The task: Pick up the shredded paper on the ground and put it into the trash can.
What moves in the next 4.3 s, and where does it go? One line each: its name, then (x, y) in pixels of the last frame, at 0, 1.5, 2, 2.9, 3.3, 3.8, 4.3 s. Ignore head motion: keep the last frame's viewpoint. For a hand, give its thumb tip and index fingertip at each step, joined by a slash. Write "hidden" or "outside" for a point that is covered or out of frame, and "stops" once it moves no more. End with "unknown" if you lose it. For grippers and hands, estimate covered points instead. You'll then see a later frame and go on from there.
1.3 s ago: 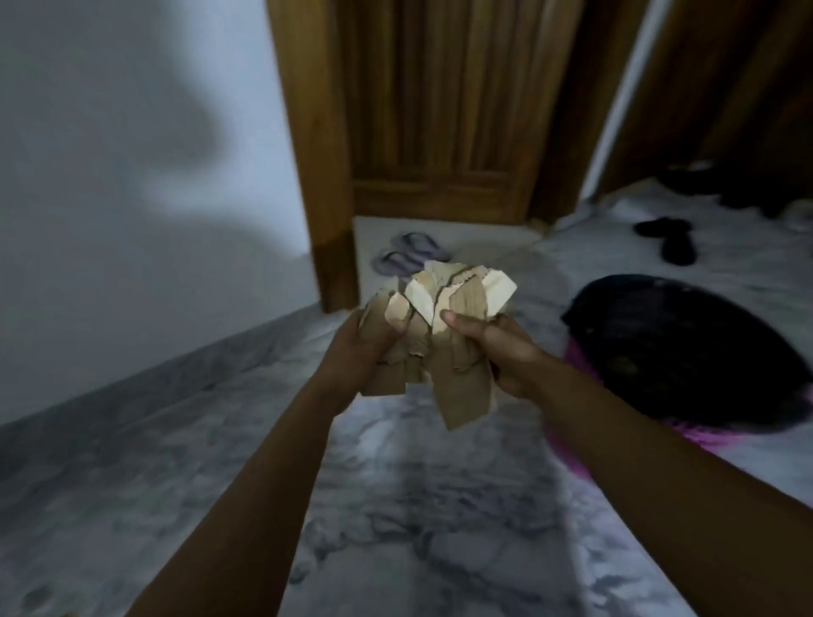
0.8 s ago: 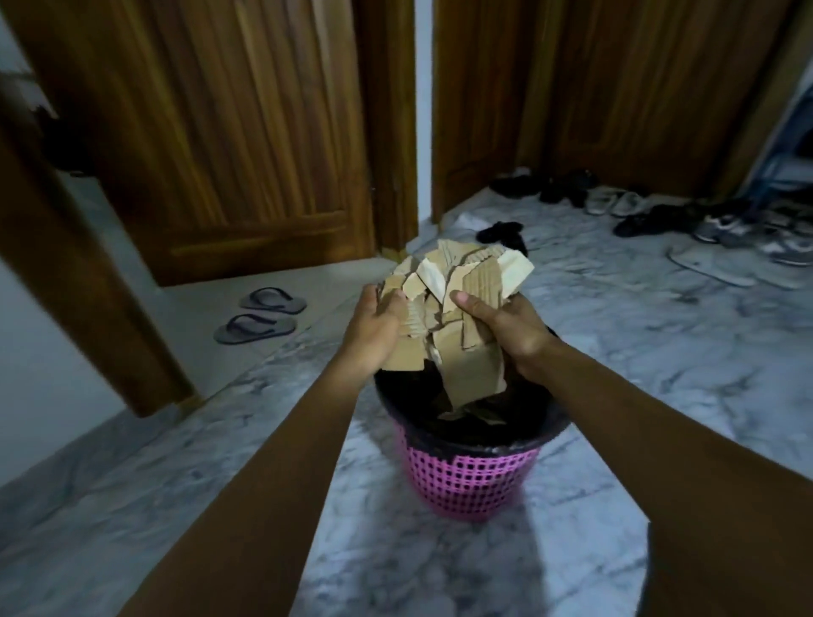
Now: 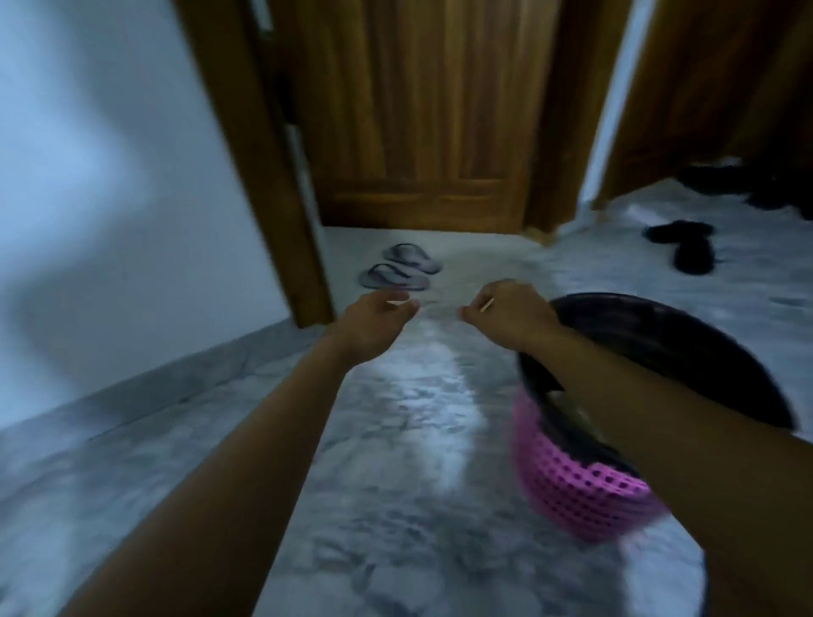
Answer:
left hand: (419, 299)/(409, 298) outside outside outside outside outside outside
right hand: (453, 308)/(474, 322) outside outside outside outside outside outside

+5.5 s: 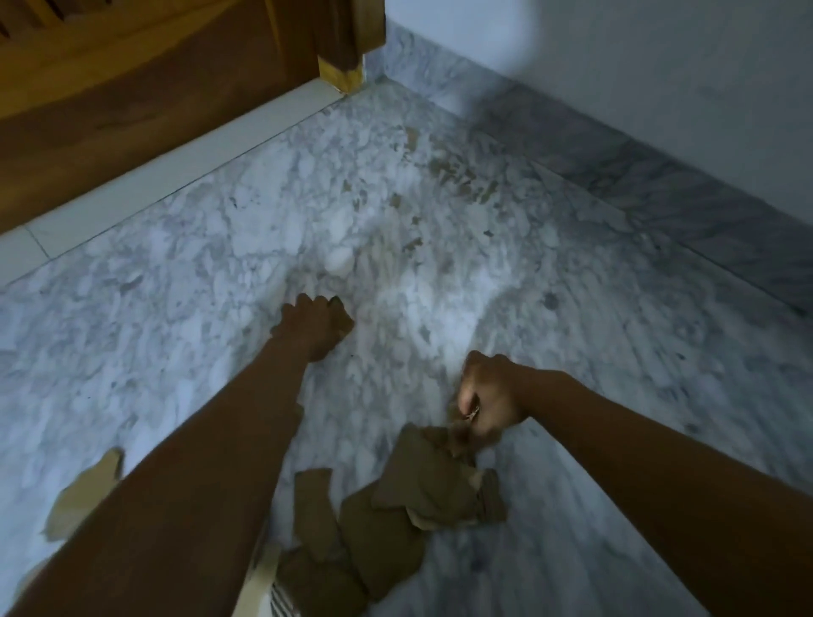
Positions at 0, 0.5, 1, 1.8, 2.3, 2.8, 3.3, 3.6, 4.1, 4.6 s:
handful of brown cardboard scraps: (338, 318) (440, 451) (341, 418) (334, 430) (378, 443) (342, 428) (283, 427) (273, 432) (253, 427) (318, 396)
bunch of torn cardboard scraps: (467, 433) (484, 412) (460, 428) (450, 465) (461, 423) (479, 429) (384, 487) (389, 475) (398, 483) (397, 490)
left hand: (347, 320)/(320, 309) (445, 479)/(432, 439) (367, 439)/(326, 395) (329, 436)/(301, 415) (372, 464)/(351, 438) (336, 445)/(310, 435) (284, 454)/(249, 421) (269, 449)/(225, 415) (237, 442)/(228, 425) (320, 410)/(286, 378)
right hand: (466, 440)/(470, 431) (483, 406)/(485, 382) (453, 425)/(484, 419) (457, 468)/(444, 440) (477, 426)/(459, 401) (470, 448)/(467, 417) (383, 506)/(362, 450) (393, 488)/(376, 430) (399, 501)/(384, 436) (405, 515)/(383, 436)

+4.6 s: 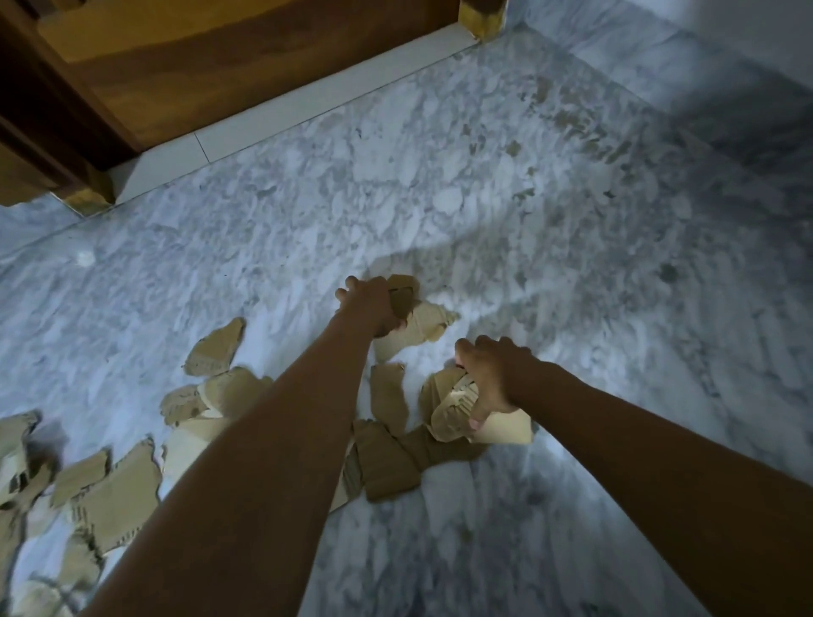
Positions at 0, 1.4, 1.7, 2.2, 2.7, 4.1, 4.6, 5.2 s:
handful of brown cardboard scraps: (406, 315) (399, 371) (385, 341) (332, 411) (341, 387) (791, 370) hidden hidden
bunch of torn cardboard scraps: (467, 410) (460, 412) (451, 411) (464, 387) (445, 374) outside hidden hidden
left hand: (407, 326)/(381, 294) (390, 399)/(389, 361) (374, 360)/(364, 338) (299, 445)/(305, 421) (322, 416)/(322, 359) outside unknown
right hand: (472, 431)/(461, 361) (472, 432)/(456, 389) (461, 431)/(459, 392) (476, 409)/(479, 388) (432, 397)/(437, 372) outside unknown

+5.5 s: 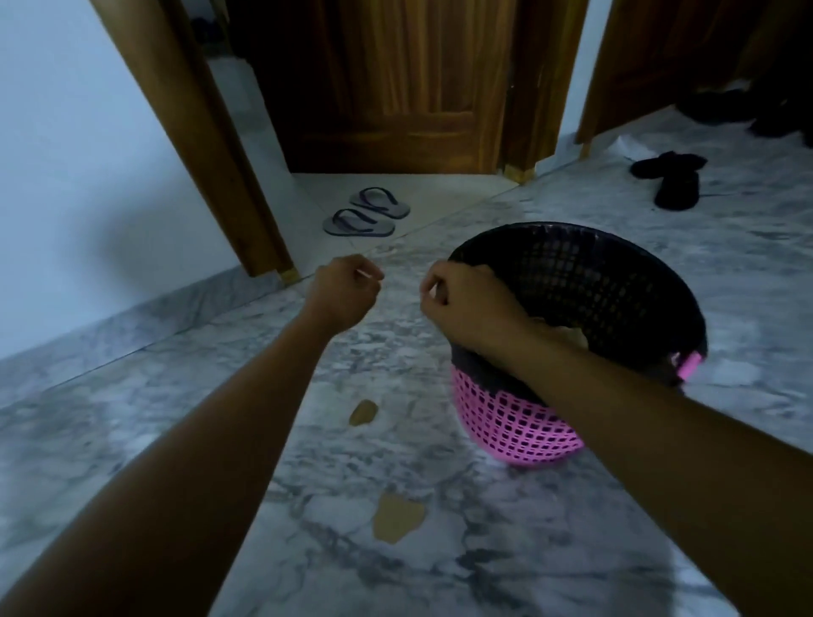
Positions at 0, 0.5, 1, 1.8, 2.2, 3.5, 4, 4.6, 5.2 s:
small cardboard scrap: (363, 412) (363, 414) (354, 439) (531, 263) hidden hidden hidden hidden hidden
flat tan cardboard scrap: (398, 516) (385, 514) (393, 500) (563, 290) hidden hidden hidden hidden hidden
left hand: (372, 282)/(382, 282) (367, 438)/(366, 400) (349, 445)/(359, 441) (504, 279)/(513, 277) (450, 270)/(465, 266) unknown
right hand: (420, 292)/(424, 296) (398, 526)/(386, 479) (404, 500)/(401, 491) (557, 290)/(567, 258) (504, 259)/(499, 244) unknown

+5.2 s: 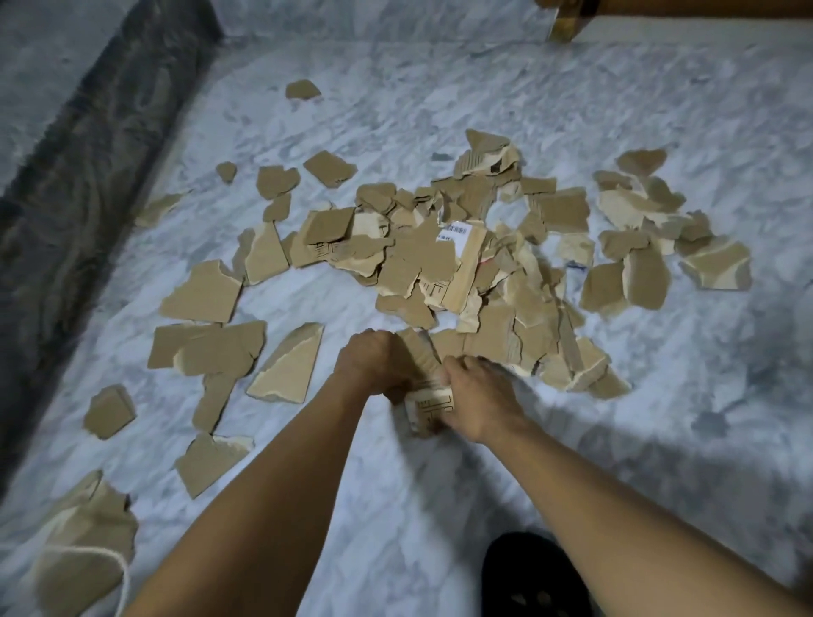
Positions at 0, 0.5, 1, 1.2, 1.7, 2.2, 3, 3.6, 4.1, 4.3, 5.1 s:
stack of brown cardboard pieces: (414, 359) (302, 364) (314, 357) (282, 350) (74, 533) (98, 530) (108, 439) (128, 432) (232, 425) (230, 424) (189, 371)
bunch of printed cardboard scraps: (431, 405) (426, 412) (442, 385) (433, 386) (233, 531) (243, 533) (181, 467) (213, 462) (236, 532) (239, 531) (239, 363)
left hand: (408, 377)/(389, 360) (307, 379)/(276, 346) (312, 372)/(290, 331) (281, 364)/(253, 328) (74, 547)/(54, 520) (106, 567)/(63, 504) (111, 457)/(98, 422) (131, 443)/(114, 424) (222, 450)/(224, 384) (223, 441)/(220, 379) (193, 376)/(179, 328)
right hand: (444, 417)/(446, 381) (423, 441)/(435, 389) (453, 410)/(445, 361) (442, 408)/(439, 371) (237, 553)/(241, 494) (260, 545)/(243, 497) (196, 478)/(177, 444) (223, 492)/(225, 455) (255, 517)/(233, 499) (251, 527)/(227, 490) (233, 371)/(235, 331)

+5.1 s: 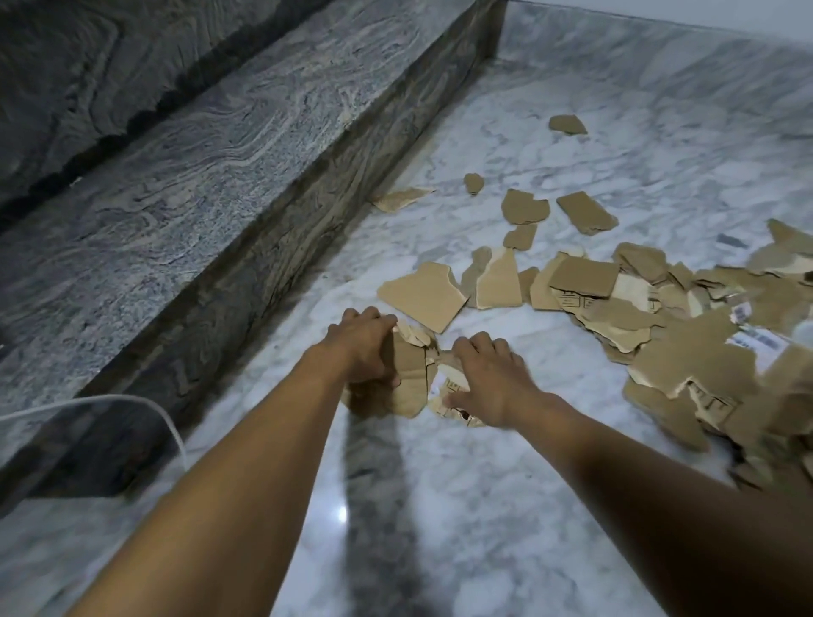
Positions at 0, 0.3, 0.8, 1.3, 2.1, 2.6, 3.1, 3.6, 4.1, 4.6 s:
stack of brown cardboard pieces: (394, 374) (387, 373) (591, 377) outside outside outside outside outside outside outside
bunch of printed cardboard scraps: (452, 391) (477, 407) (764, 422) outside outside outside outside outside outside outside
left hand: (399, 382)/(394, 324) (393, 380)/(373, 332) (613, 388)/(597, 350) outside outside outside outside outside outside unknown
right hand: (443, 396)/(454, 353) (466, 418)/(489, 392) (777, 438)/(804, 414) outside outside outside outside outside outside unknown

